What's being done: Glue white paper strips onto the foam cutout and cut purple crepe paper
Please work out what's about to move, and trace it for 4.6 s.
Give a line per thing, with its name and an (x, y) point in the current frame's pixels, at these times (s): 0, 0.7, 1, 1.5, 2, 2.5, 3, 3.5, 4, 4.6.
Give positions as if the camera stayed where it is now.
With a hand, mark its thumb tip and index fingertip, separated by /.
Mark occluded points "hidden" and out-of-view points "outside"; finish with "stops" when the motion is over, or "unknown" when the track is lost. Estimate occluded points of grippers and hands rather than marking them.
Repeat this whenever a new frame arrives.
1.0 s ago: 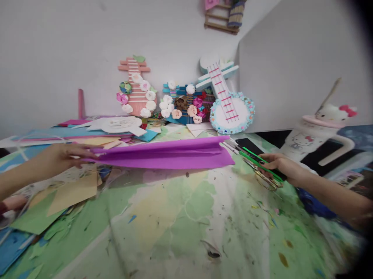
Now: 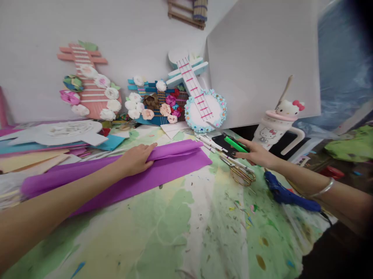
purple crepe paper sheet: (131, 177) (128, 166) (127, 164) (127, 175) (131, 161) stops
green utility knife: (236, 145) (224, 148) (222, 151) (223, 154) (224, 155) (228, 157) (228, 158) (229, 155) (227, 155) (229, 159)
left hand: (152, 159)/(156, 145) (136, 137)/(139, 133) (145, 135)/(144, 133) (163, 139)/(168, 133) (204, 155)/(209, 151) (206, 155)/(210, 154) (207, 154)/(210, 157) (210, 154)/(211, 157) stops
right hand: (233, 155)/(231, 147) (224, 152)/(222, 149) (226, 154)/(220, 150) (228, 154)/(220, 151) (229, 155)/(220, 152) (237, 156)/(225, 155) (237, 156)/(223, 155) (236, 151)/(225, 152) (234, 153)/(223, 153) (239, 158)/(226, 156)

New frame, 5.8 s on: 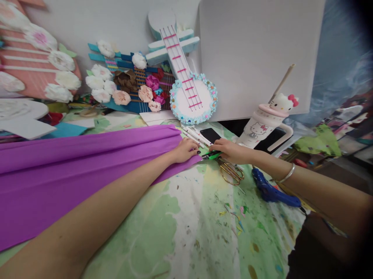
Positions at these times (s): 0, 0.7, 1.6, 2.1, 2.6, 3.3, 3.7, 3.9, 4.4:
green utility knife: (213, 155) (215, 156) (212, 159) (207, 161) (203, 161) (203, 163) (193, 166) stops
right hand: (223, 154)/(209, 154) (224, 154)/(211, 154) (220, 159)/(209, 159) (217, 161)/(204, 160) (212, 160)/(201, 158) (214, 164)/(202, 162) (202, 167)/(194, 165) stops

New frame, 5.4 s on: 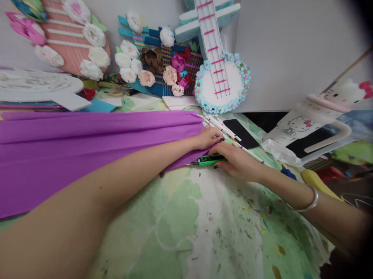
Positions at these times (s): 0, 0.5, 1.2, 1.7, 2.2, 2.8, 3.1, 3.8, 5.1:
purple crepe paper sheet: (117, 145) (117, 145) (117, 145) (117, 145) (117, 145) (135, 146) (139, 154) (129, 155) (123, 157)
green utility knife: (210, 160) (214, 162) (210, 165) (197, 165) (207, 170) (225, 153) (221, 157) (208, 161) (204, 163)
left hand: (221, 138)/(218, 143) (222, 137)/(218, 142) (222, 137)/(217, 141) (221, 137)/(216, 142) (222, 137)/(219, 141) (230, 127)/(230, 130) (203, 135)/(210, 132) (192, 152)/(199, 148) (193, 150)/(200, 148)
right hand: (217, 162)/(209, 158) (224, 165)/(216, 160) (220, 167)/(210, 161) (207, 166)/(199, 162) (216, 173)/(209, 168) (235, 154)/(224, 149) (229, 158)/(219, 152) (215, 160)/(202, 155) (212, 162)/(199, 157)

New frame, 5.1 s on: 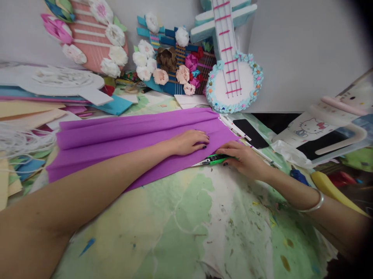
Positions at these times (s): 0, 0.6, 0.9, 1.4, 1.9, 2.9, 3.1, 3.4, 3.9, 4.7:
green utility knife: (216, 160) (207, 160) (214, 164) (201, 162) (207, 164) (194, 165) (192, 166) (199, 168) (188, 170) (189, 172)
right hand: (224, 159)/(212, 154) (213, 159)/(202, 155) (222, 164)/(209, 159) (209, 159)/(197, 156) (216, 162)/(203, 159) (203, 164)/(191, 160) (201, 164)/(188, 162) (208, 167)/(196, 163) (198, 168)/(185, 165) (197, 170)/(184, 167)

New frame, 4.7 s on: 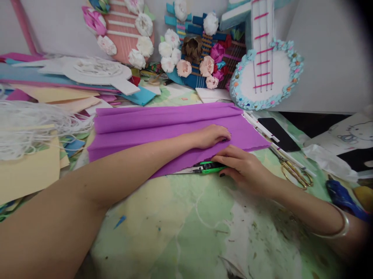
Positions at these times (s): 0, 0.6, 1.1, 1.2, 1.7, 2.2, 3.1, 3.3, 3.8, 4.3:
purple crepe paper sheet: (177, 138) (181, 140) (180, 141) (180, 140) (197, 135) (201, 138) (191, 139) stops
green utility knife: (211, 167) (210, 169) (210, 170) (210, 169) (231, 159) (227, 158) (223, 165) (216, 165) (215, 168) (213, 170)
left hand: (225, 138)/(230, 143) (206, 119)/(196, 107) (208, 126)/(201, 112) (208, 126)/(204, 111) (223, 111)/(223, 102) (203, 137)/(213, 136) (195, 151)/(204, 149) stops
right hand: (220, 167)/(206, 162) (221, 170)/(208, 162) (220, 171)/(209, 165) (220, 171)/(210, 166) (244, 159)/(227, 153) (238, 157)/(224, 151) (236, 164)/(220, 158) (227, 164)/(212, 158) (225, 167)/(210, 161) (223, 170)/(209, 164)

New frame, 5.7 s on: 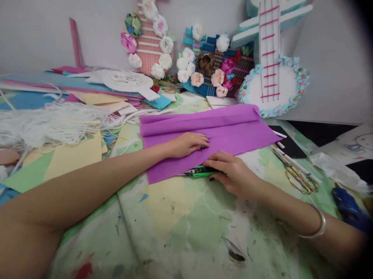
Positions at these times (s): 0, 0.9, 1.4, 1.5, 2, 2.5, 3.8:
green utility knife: (202, 172) (199, 174) (198, 177) (195, 178) (189, 184) (194, 198) (325, 163)
left hand: (203, 146)/(212, 147) (203, 145)/(211, 147) (203, 146)/(212, 149) (202, 146)/(212, 149) (202, 146)/(211, 149) (203, 145)/(211, 149) (187, 121)/(182, 126)
right hand: (212, 172)/(200, 166) (209, 175)/(198, 169) (209, 176)/(197, 171) (206, 177)/(195, 172) (201, 187)/(192, 181) (210, 199)/(198, 196) unknown

